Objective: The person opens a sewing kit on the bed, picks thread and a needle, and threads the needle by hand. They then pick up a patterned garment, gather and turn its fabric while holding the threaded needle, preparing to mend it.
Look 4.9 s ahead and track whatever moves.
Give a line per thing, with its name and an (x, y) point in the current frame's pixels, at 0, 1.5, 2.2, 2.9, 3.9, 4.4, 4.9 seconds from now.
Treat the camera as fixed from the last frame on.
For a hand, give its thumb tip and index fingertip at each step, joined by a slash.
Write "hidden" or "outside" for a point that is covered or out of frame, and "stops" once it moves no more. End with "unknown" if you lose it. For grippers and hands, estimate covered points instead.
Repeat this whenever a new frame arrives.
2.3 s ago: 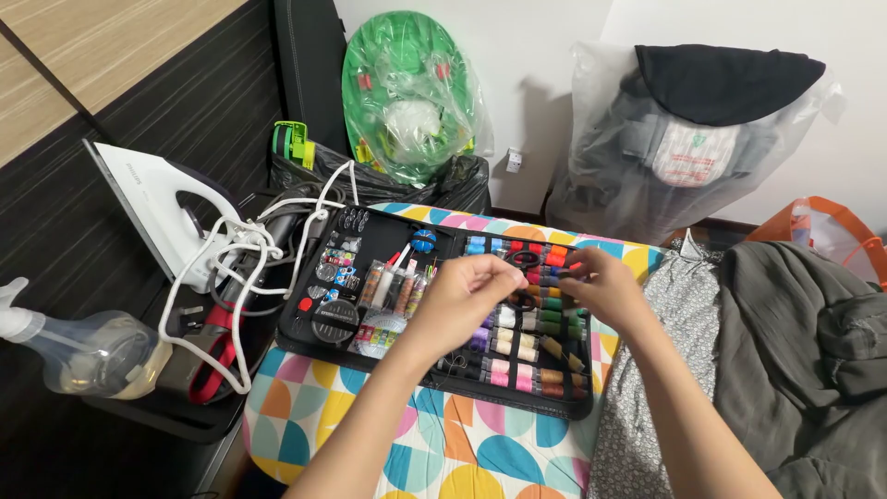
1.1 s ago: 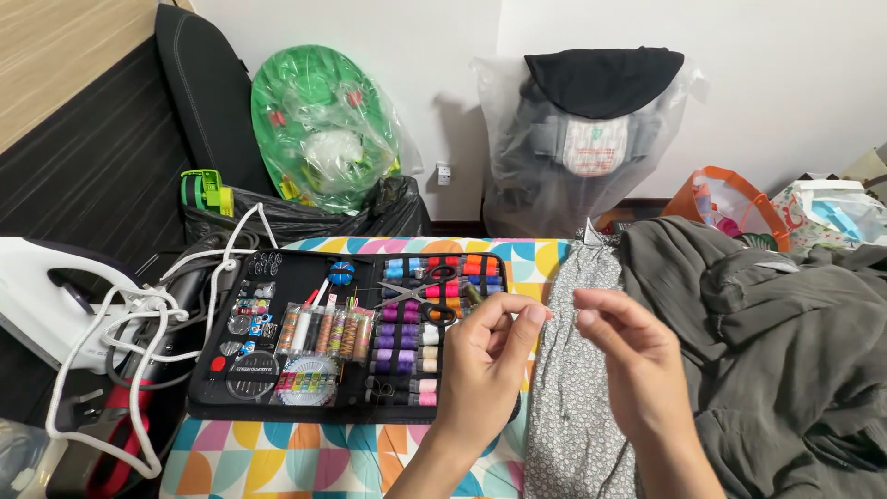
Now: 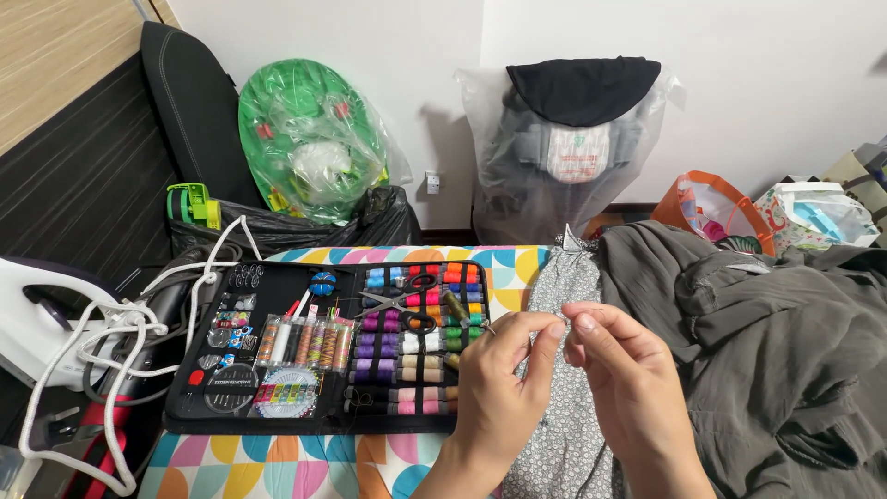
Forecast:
sewing needle: (565, 323) (576, 326) (574, 303) (608, 315) (649, 346) (650, 344) (665, 347)
length of thin olive thread: (568, 326) (580, 332) (584, 328) (626, 319) (652, 349) (645, 354) (662, 356)
left hand: (556, 326)/(556, 322) (568, 324)/(569, 326) (568, 300)/(567, 302) (602, 317)/(604, 328) (651, 354)/(652, 369) (636, 336)/(633, 312) (657, 352)/(664, 345)
right hand: (586, 322)/(565, 308) (597, 341)/(583, 331) (596, 343)/(595, 333) (659, 308)/(670, 263) (663, 350)/(647, 340) (668, 354)/(655, 348) (668, 360)/(651, 360)

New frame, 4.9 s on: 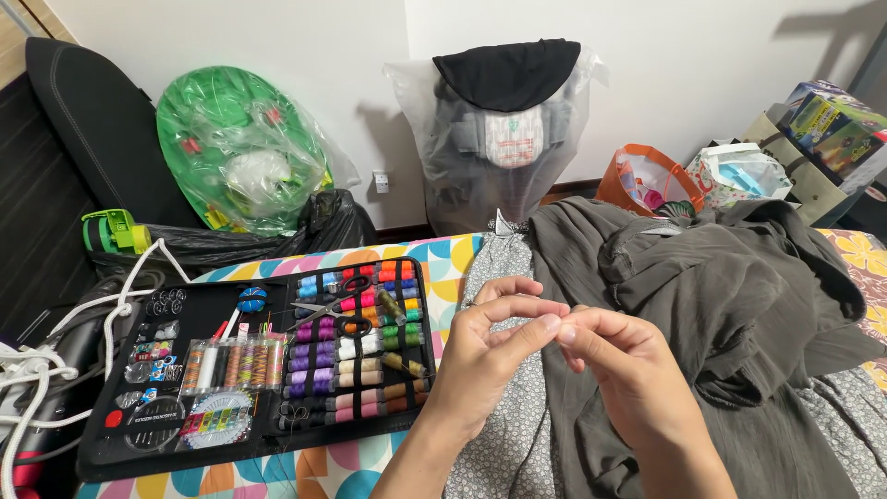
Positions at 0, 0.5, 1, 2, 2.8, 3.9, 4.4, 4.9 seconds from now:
sewing needle: (563, 320) (559, 307) (562, 312) (592, 205) (520, 289) (525, 290) (510, 291) (513, 290)
length of thin olive thread: (561, 328) (565, 313) (565, 317) (574, 237) (518, 302) (525, 297) (520, 298) (515, 297)
left hand: (547, 326)/(559, 317) (550, 318)/(554, 319) (552, 321)/(550, 320) (448, 323)/(447, 309) (518, 290)/(520, 298) (512, 296)/(499, 301) (503, 291)/(493, 297) (502, 294)/(494, 294)
right hand: (572, 332)/(557, 334) (589, 329)/(571, 310) (576, 314)/(564, 311) (598, 203)/(598, 210) (526, 304)/(519, 303) (538, 287)/(530, 292) (534, 301)/(532, 283) (527, 303)/(522, 289)

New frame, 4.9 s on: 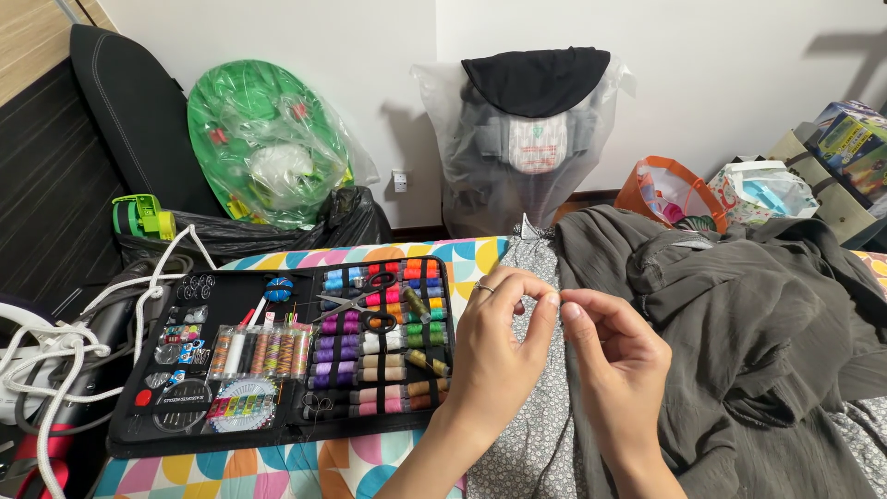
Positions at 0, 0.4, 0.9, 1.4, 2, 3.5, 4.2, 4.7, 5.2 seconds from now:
sewing needle: (560, 297) (556, 302) (565, 295) (570, 290) (577, 291) (568, 293) (563, 298) (560, 298) (554, 298)
left hand: (552, 300)/(544, 300) (551, 303)/(541, 305) (552, 298)/(544, 288) (561, 293)/(551, 290) (571, 304)/(562, 291) (559, 302)/(556, 289) (553, 304)/(544, 299) stops
right hand: (572, 310)/(567, 296) (564, 312)/(565, 300) (582, 298)/(572, 303) (584, 297)/(577, 295) (588, 296)/(581, 291) (581, 297)/(573, 293) (585, 306)/(578, 300) (579, 315)/(571, 300) (576, 320)/(562, 303)

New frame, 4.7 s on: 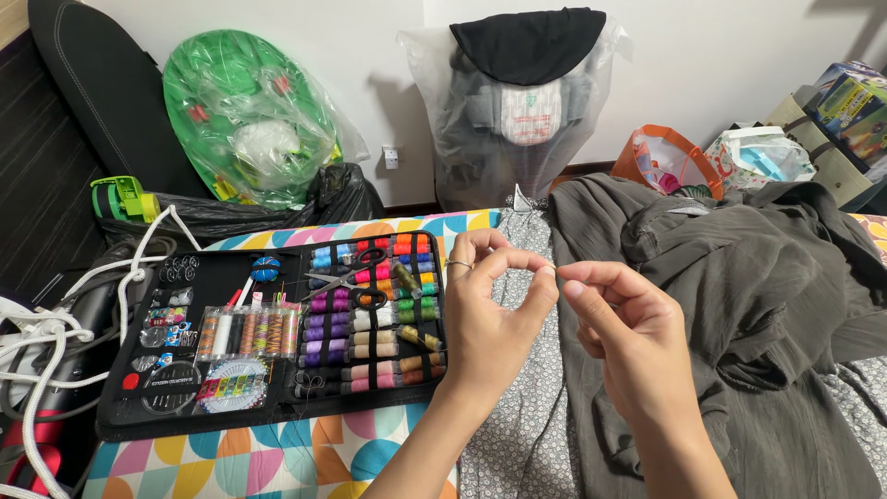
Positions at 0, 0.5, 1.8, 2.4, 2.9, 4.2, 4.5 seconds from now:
sewing needle: (556, 272) (549, 271) (556, 294) (555, 302) (552, 300) (437, 206) (358, 148)
length of thin olive thread: (560, 276) (553, 277) (556, 301) (555, 309) (553, 303) (520, 250) (440, 202)
left hand: (549, 276)/(539, 270) (543, 276)/(536, 272) (544, 296)/(553, 298) (552, 301)/(554, 292) (553, 315)/(545, 308) (424, 210)/(435, 210) (343, 154)/(355, 152)
right hand: (575, 288)/(566, 273) (571, 294)/(557, 277) (551, 309)/(567, 241) (556, 320)/(561, 256) (564, 299)/(558, 297) (634, 295)/(602, 255) (596, 277)/(568, 244)

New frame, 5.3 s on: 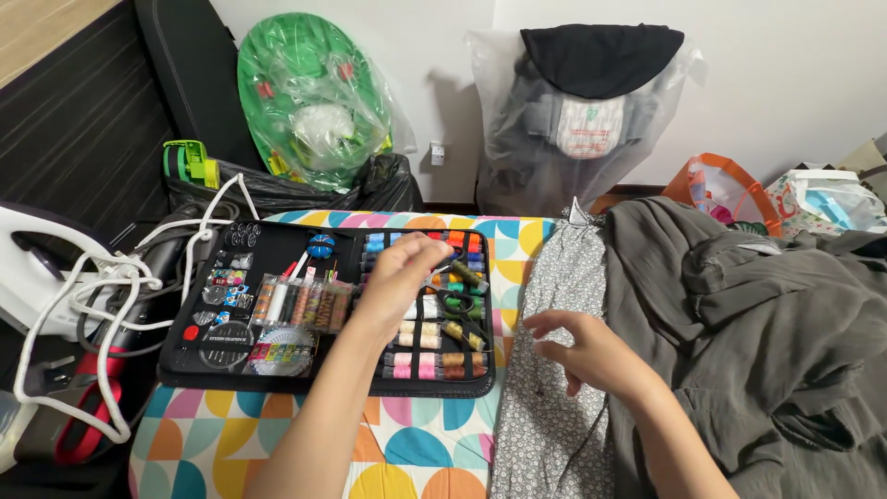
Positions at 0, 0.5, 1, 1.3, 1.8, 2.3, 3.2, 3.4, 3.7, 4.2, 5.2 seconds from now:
black-handled scissors: (431, 287) (446, 299) (441, 295) (446, 299) stops
sewing needle: (449, 248) (472, 266) (450, 250) (459, 256) (411, 200) (381, 260) (608, 323) (618, 320) (620, 316) (626, 321) (628, 315)
length of thin olive thread: (488, 291) (474, 308) (468, 295) (478, 284) (504, 243) (512, 311) (630, 325) (633, 332) (625, 325) (629, 326) (632, 318)
left hand: (443, 248)/(450, 254) (465, 265)/(475, 269) (440, 250)/(448, 252) (454, 255)/(462, 263) (396, 207)/(411, 203) (373, 266)/(386, 268) (601, 330)/(598, 329) (611, 330)/(610, 334) (612, 324)/(606, 329) (615, 327)/(612, 326) (620, 324)/(616, 322)
right hand: (533, 346)/(524, 325) (475, 335)/(479, 326) (482, 323)/(480, 333) (500, 297)/(487, 303) (616, 281)/(603, 286) (660, 374)/(665, 366) (665, 335)/(654, 320) (665, 364)/(655, 338) (647, 359)/(640, 331) (644, 358)/(639, 326) (645, 339)/(638, 309)

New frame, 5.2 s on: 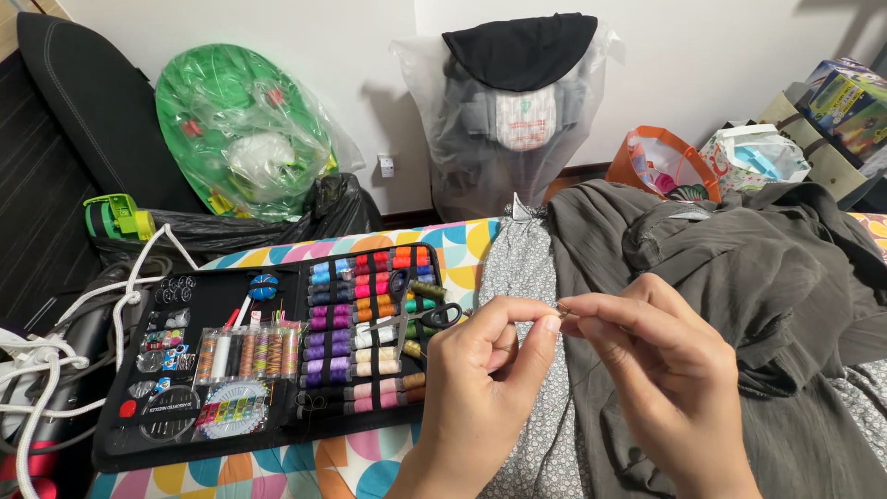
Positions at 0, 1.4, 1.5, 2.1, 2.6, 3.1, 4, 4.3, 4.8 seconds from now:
sewing needle: (559, 313) (557, 321) (558, 318) (560, 306) (562, 314) (553, 311) (568, 314) (572, 307) (584, 306)
length of thin olive thread: (564, 315) (562, 324) (563, 322) (566, 310) (566, 318) (558, 317) (571, 321) (576, 313) (586, 313)
left hand: (552, 323)/(549, 321) (546, 320)/(548, 332) (547, 317)/(548, 328) (554, 312)/(549, 317) (552, 323)/(563, 337) (547, 310)/(540, 328) (563, 313)/(553, 334) (567, 307)/(553, 309) (580, 322)/(570, 313)
right hand: (581, 332)/(569, 304) (594, 331)/(579, 314) (593, 329)/(577, 309) (577, 320)/(570, 302) (583, 319)/(567, 314) (584, 326)/(571, 314) (596, 334)/(579, 320) (593, 317)/(584, 303) (606, 318)/(592, 306)

